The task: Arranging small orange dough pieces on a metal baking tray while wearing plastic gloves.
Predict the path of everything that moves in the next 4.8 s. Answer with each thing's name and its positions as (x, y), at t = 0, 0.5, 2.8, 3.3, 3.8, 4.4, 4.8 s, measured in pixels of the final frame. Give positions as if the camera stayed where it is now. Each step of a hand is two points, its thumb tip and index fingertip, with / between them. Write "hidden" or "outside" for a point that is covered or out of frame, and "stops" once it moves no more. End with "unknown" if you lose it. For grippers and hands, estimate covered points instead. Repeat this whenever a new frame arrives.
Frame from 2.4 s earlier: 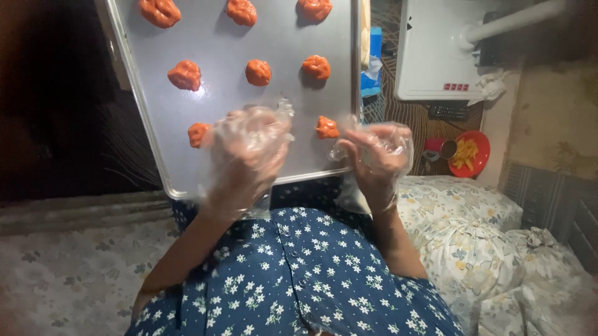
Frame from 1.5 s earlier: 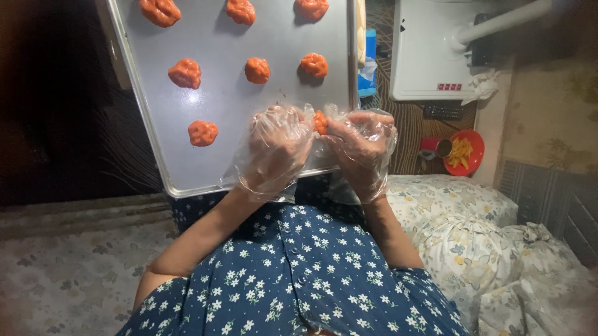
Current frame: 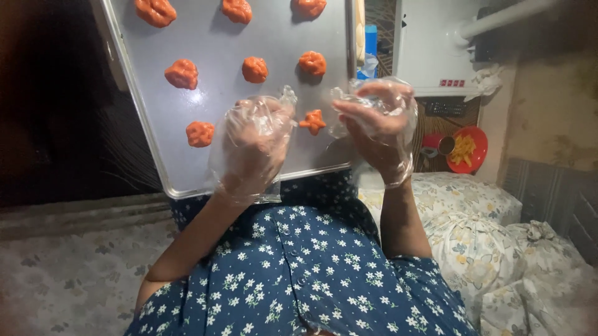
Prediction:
left hand: (288, 118)/(286, 114) (309, 103)/(296, 113) (307, 147)/(303, 122) (300, 138)/(305, 119) (312, 144)/(308, 126) (310, 139)/(306, 119) (295, 138)/(295, 120)
right hand: (342, 108)/(336, 101) (320, 138)/(329, 137) (321, 107)/(309, 112) (315, 122)/(321, 123) (333, 127)/(322, 116) (327, 142)/(319, 125) (327, 150)/(318, 131)

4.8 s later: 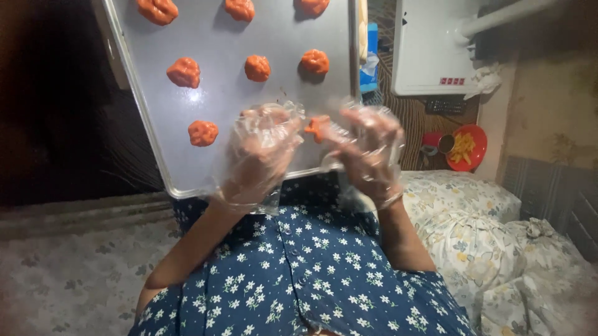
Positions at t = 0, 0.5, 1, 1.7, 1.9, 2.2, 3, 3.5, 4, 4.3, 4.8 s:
left hand: (299, 137)/(299, 119) (300, 138)/(300, 124) (304, 142)/(300, 128) (304, 134)/(308, 125) (309, 133)/(312, 123) (304, 138)/(307, 127) (312, 134)/(314, 120) (314, 138)/(315, 120) (358, 202)/(359, 179) (334, 188)/(347, 182) (309, 160)/(310, 161)
right hand: (332, 149)/(323, 131) (328, 142)/(320, 125) (323, 139)/(328, 129) (330, 128)/(330, 121) (327, 124)/(330, 129) (323, 136)/(329, 114) (333, 128)/(332, 115) (322, 142)/(322, 125) (373, 141)/(427, 73) (312, 121)/(315, 108) (327, 127)/(328, 116)

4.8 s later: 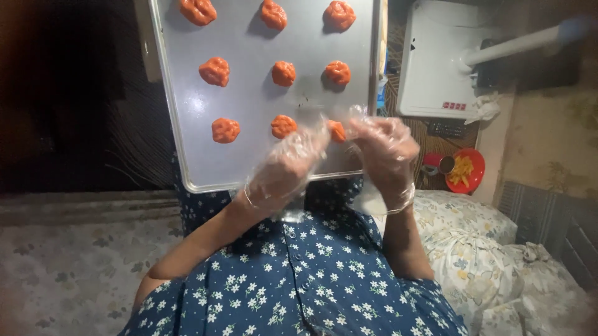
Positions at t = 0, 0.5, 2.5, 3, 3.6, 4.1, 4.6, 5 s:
left hand: (328, 164)/(327, 165) (314, 133)/(314, 150) (319, 131)/(324, 110) (322, 137)/(325, 121) (328, 134)/(332, 127) (306, 157)/(310, 154) (312, 167)/(313, 167) (309, 155)/(308, 162)
right hand: (348, 133)/(350, 123) (354, 143)/(340, 134) (345, 139)/(346, 133) (345, 129)/(342, 124) (347, 136)/(346, 137) (344, 132)/(335, 126) (327, 133)/(327, 121) (331, 123)/(330, 122)

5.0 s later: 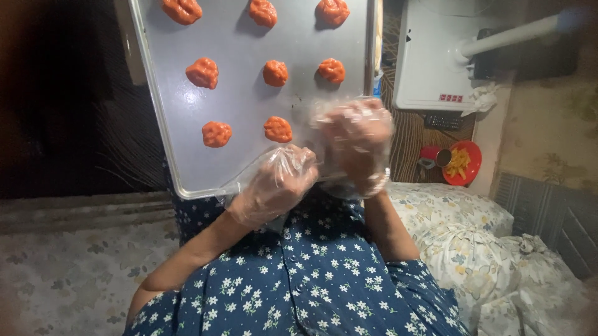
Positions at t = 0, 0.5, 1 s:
left hand: (307, 156)/(307, 163) (317, 133)/(318, 128) (327, 129)/(326, 114)
right hand: (329, 121)/(328, 121) (350, 136)/(344, 130) (344, 137)/(348, 120)

